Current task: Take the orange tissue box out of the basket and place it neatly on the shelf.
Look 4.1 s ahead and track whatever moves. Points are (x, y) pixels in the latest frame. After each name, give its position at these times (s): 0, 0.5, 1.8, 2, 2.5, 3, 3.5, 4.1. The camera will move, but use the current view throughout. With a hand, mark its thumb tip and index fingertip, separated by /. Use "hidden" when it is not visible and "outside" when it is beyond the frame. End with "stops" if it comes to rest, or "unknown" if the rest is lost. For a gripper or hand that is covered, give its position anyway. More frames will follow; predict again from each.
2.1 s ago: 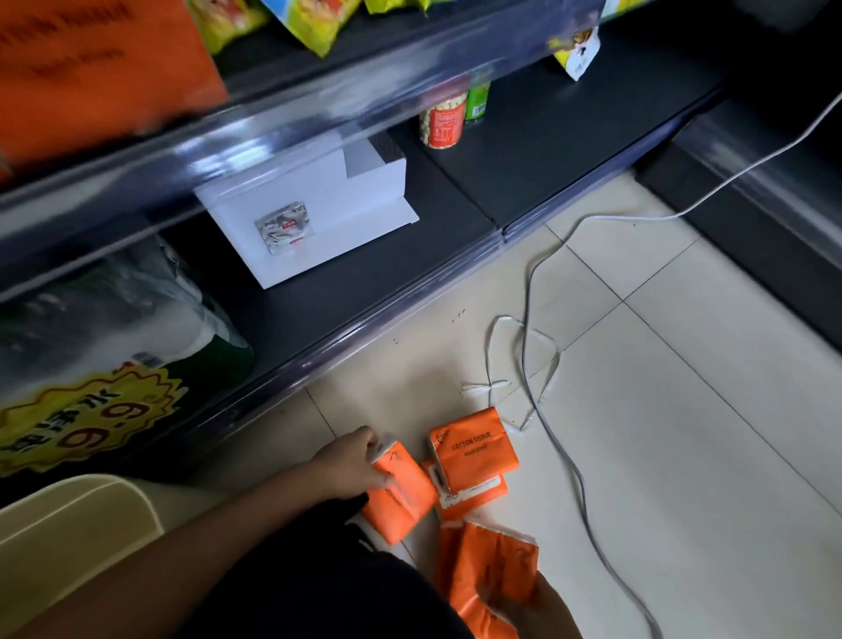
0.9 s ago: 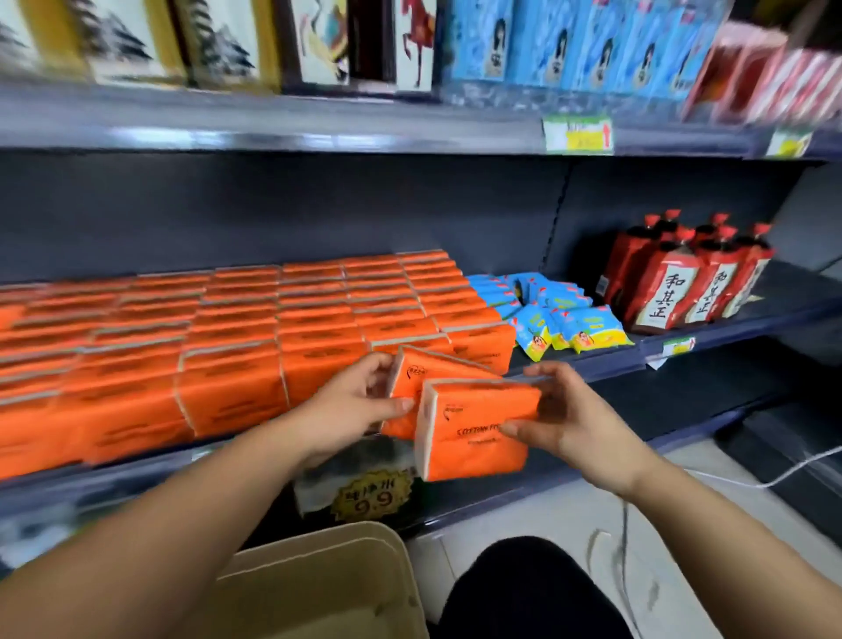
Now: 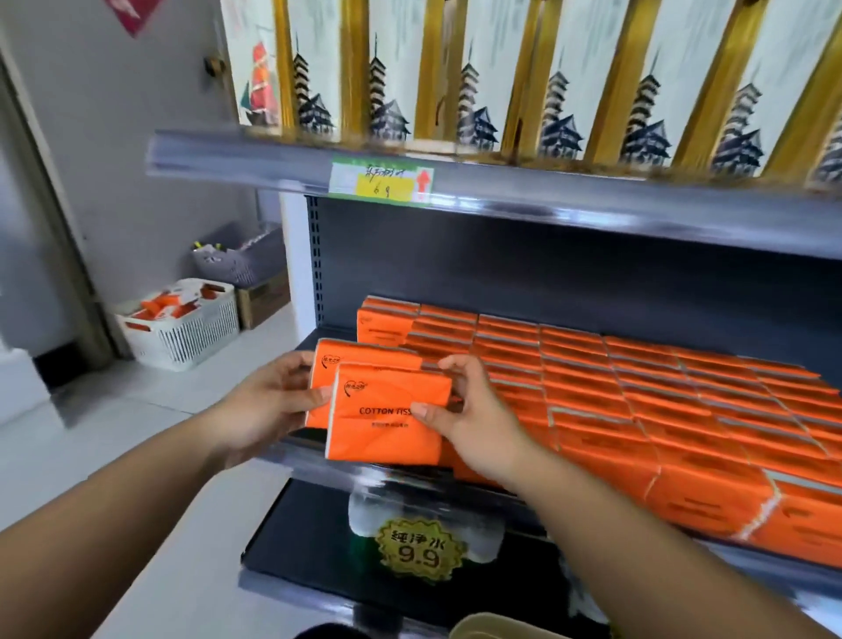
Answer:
orange tissue pack: (362, 357) (281, 340) (311, 345) (313, 343) (317, 341) (361, 322) (364, 323) (379, 325)
orange tissue pack: (387, 415) (290, 378) (305, 388) (306, 340) (330, 374) (361, 352) (364, 351) (369, 349)
left hand: (346, 394)/(337, 372) (244, 388)/(267, 354) (286, 383)/(298, 363) (267, 369)/(283, 336) (286, 384)/(308, 355) (351, 371)/(332, 323) (347, 348)/(324, 318) (387, 367)/(394, 373)
right hand: (409, 408)/(430, 366) (306, 365)/(320, 340) (328, 383)/(331, 353) (326, 336)/(333, 310) (340, 366)/(339, 338) (383, 347)/(382, 313) (361, 354)/(370, 323) (415, 436)/(415, 356)

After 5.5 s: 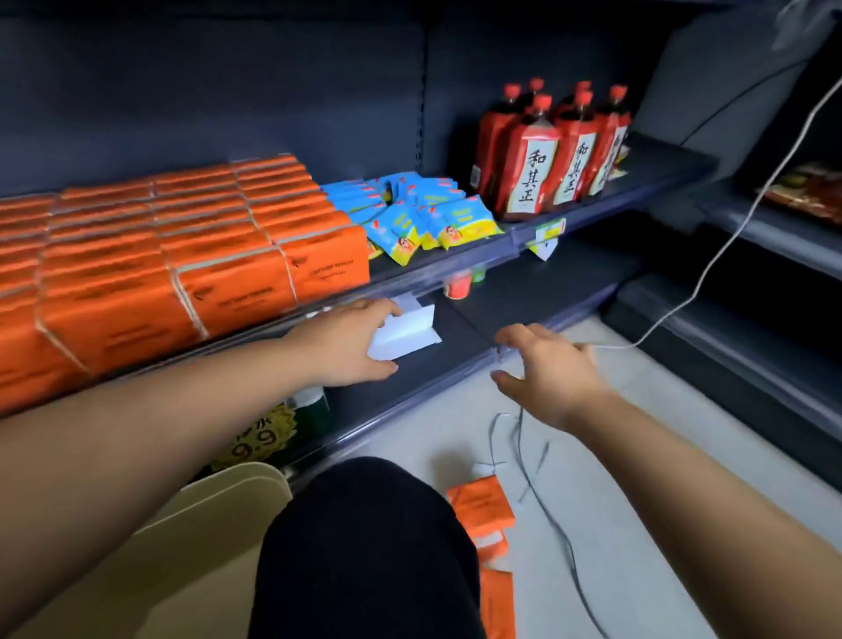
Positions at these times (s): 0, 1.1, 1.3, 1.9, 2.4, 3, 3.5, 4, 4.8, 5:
orange tissue pack: (482, 505) (479, 510) (475, 517) (468, 490) (468, 424) (422, 322) (87, 237) hidden hidden hidden
orange tissue pack: (488, 544) (488, 544) (479, 540) (481, 525) (482, 465) (445, 374) (238, 312) outside hidden hidden
left hand: (397, 367)/(397, 308) (472, 498)/(453, 498) (472, 503)/(454, 508) (459, 486)/(450, 493) (455, 420)/(446, 420) (401, 325)/(395, 320) (154, 261)/(166, 243) outside unknown
right hand: (492, 366)/(496, 330) (484, 523)/(510, 522) (472, 539)/(485, 536) (487, 520)/(494, 520) (490, 459)/(497, 458) (464, 367)/(466, 354) (325, 231)/(282, 264) outside outside outside

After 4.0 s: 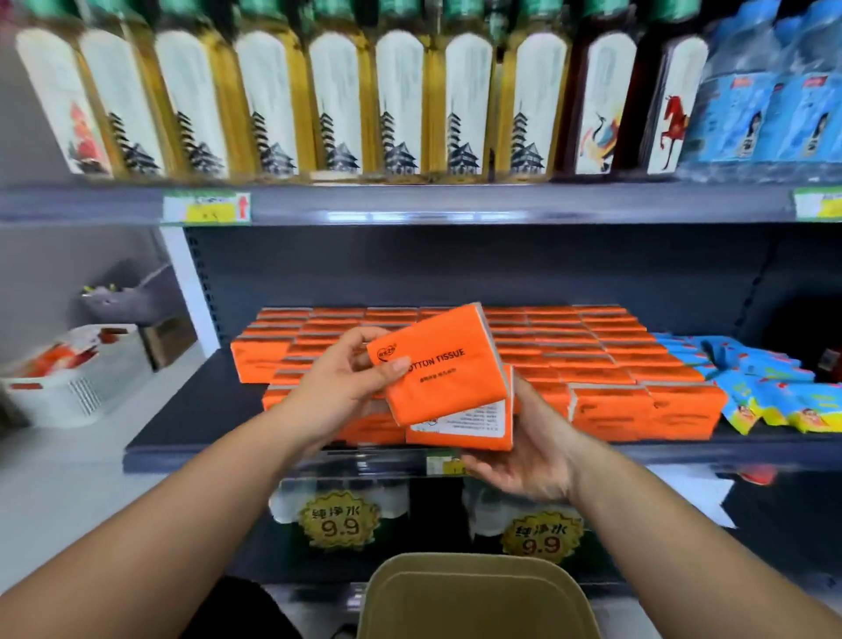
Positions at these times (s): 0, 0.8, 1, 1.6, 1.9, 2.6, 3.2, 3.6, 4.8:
orange tissue pack: (438, 364) (154, 382) (121, 381) (182, 399) (206, 391) (235, 382) stops
orange tissue pack: (464, 422) (248, 360) (204, 333) (211, 371) (222, 361) (235, 352) (243, 352) stops
left hand: (406, 368)/(398, 343) (146, 388)/(169, 363) (111, 381)/(127, 357) (177, 394)/(169, 374) (200, 385)/(189, 370) (229, 395)/(223, 368) (264, 361)/(262, 324) (401, 369)/(390, 321) (803, 638)/(803, 594)
right hand: (499, 362)/(451, 419) (276, 371)/(270, 324) (238, 342)/(230, 299) (227, 366)/(216, 362) (246, 358)/(238, 365) (253, 377)/(256, 352) (344, 358)/(358, 326) (484, 372)/(497, 334) outside

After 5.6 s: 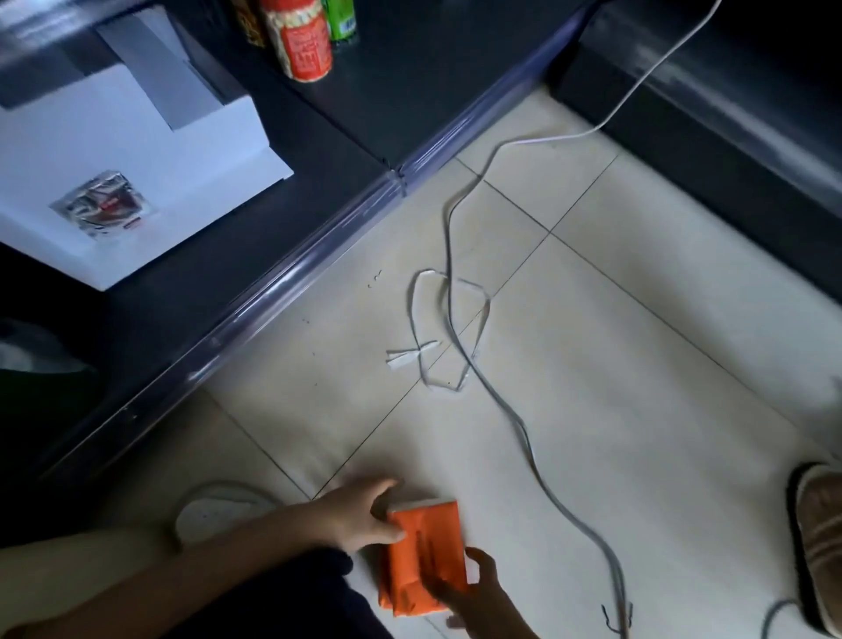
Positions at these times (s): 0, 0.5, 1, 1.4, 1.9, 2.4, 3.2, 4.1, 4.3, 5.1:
orange tissue pack: (428, 556) (434, 491) (388, 373) hidden hidden hidden hidden hidden hidden hidden
orange tissue pack: (385, 582) (392, 516) (329, 337) hidden hidden hidden hidden hidden hidden hidden
left hand: (406, 535)/(399, 488) (406, 443)/(403, 457) (325, 322)/(330, 305) unknown
right hand: outside/(303, 589) (436, 527)/(446, 486) (422, 396)/(442, 343) (359, 227)/(390, 99) unknown

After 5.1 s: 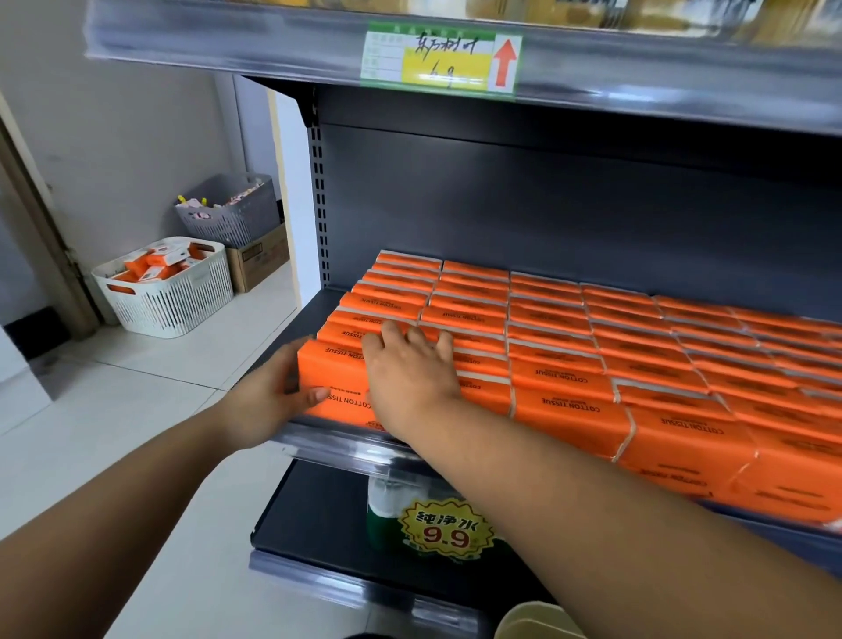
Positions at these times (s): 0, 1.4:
orange tissue pack: (339, 385) (378, 401)
left hand: (329, 394)/(325, 346) (409, 344)/(397, 303)
right hand: (379, 385)/(367, 333) (407, 389)/(418, 307)

